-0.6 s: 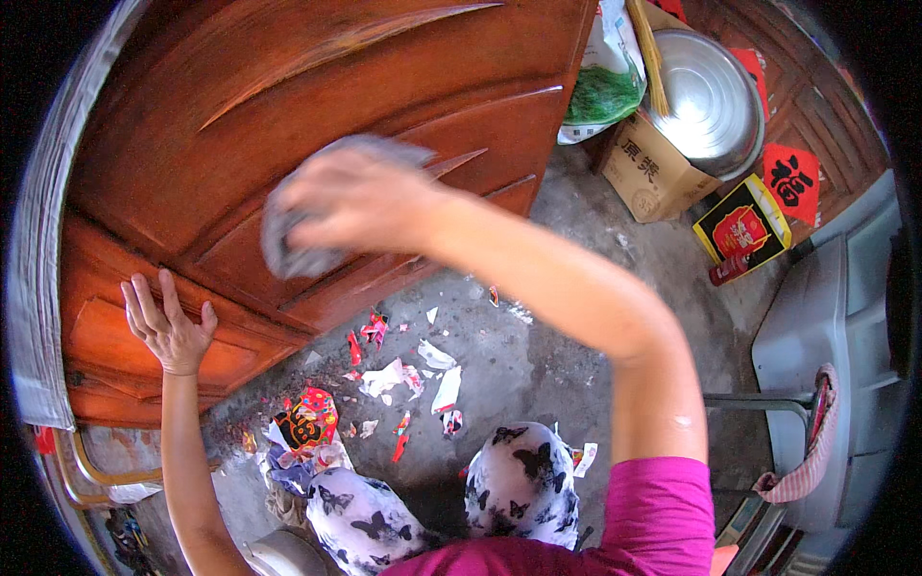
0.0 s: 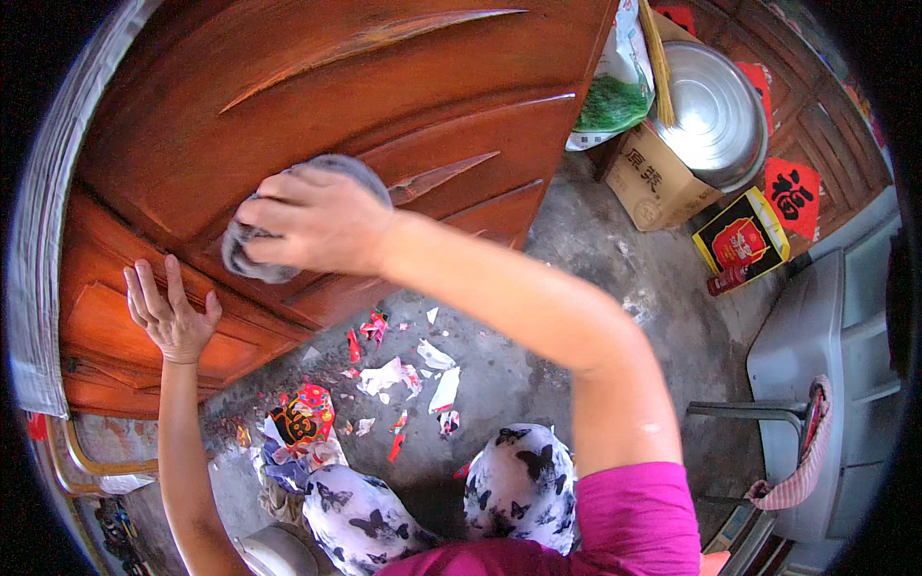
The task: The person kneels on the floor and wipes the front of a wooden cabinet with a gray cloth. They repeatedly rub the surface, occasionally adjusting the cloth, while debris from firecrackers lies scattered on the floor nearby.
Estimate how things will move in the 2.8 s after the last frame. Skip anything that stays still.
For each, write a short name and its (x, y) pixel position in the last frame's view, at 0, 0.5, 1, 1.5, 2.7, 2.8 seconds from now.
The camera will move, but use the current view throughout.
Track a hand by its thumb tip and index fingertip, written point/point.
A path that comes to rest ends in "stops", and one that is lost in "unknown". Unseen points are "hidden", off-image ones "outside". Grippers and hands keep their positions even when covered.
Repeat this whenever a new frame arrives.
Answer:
gray cloth: (300, 216) (415, 168) (559, 136) (339, 201) (369, 188) (333, 206)
left hand: (207, 286)/(169, 254) (210, 281)/(175, 249) (214, 282)/(185, 248) (206, 287)/(179, 253) (217, 281)/(197, 246) (216, 282)/(196, 247)
right hand: (288, 243)/(275, 245) (384, 195)/(367, 186) (556, 150)/(542, 137) (354, 214)/(335, 218) (391, 180)/(374, 159) (361, 198)/(341, 178)

